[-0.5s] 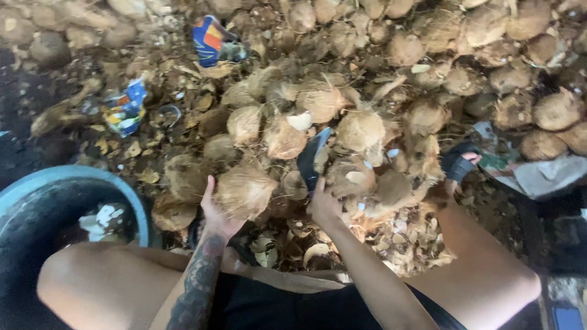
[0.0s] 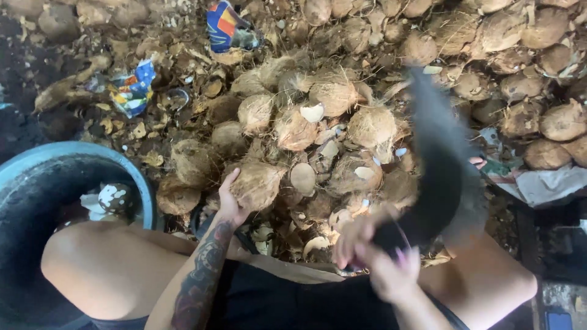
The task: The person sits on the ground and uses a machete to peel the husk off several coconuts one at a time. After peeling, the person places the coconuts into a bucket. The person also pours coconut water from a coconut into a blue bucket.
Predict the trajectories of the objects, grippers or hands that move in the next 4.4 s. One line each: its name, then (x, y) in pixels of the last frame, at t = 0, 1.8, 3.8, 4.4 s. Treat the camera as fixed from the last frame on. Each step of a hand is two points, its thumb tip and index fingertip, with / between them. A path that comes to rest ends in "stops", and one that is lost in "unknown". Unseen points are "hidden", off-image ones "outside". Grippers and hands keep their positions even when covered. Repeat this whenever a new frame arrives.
curved machete with pink handle: (437, 192) (303, 235) (287, 226) (308, 226)
left hand: (239, 168)/(258, 170) (237, 173)/(257, 173) (244, 181)/(257, 176) (238, 176)/(262, 172)
right hand: (355, 240)/(363, 237) (303, 264)/(305, 266) (299, 262)/(302, 263) (311, 260)/(314, 262)

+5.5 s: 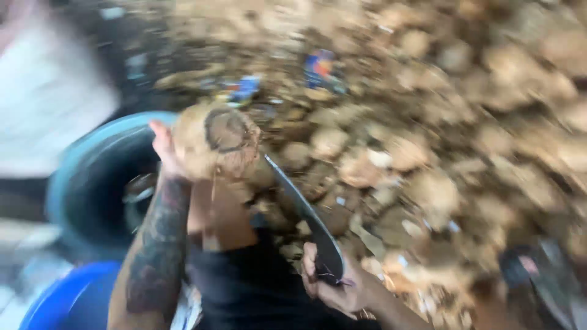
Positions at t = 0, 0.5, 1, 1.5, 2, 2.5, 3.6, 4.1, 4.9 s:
brown husked coconut: (216, 142) (19, 283) outside outside outside outside outside outside outside
curved machete with pink handle: (313, 225) (110, 299) outside outside outside outside (176, 301) stops
left hand: (164, 118)/(213, 111) outside/(7, 262) outside/(32, 314) outside/(30, 320) outside outside/(19, 324) outside outside outside
right hand: (315, 284)/(314, 279) outside outside outside outside outside (189, 327)/(196, 329) (185, 325)/outside (184, 327)/outside

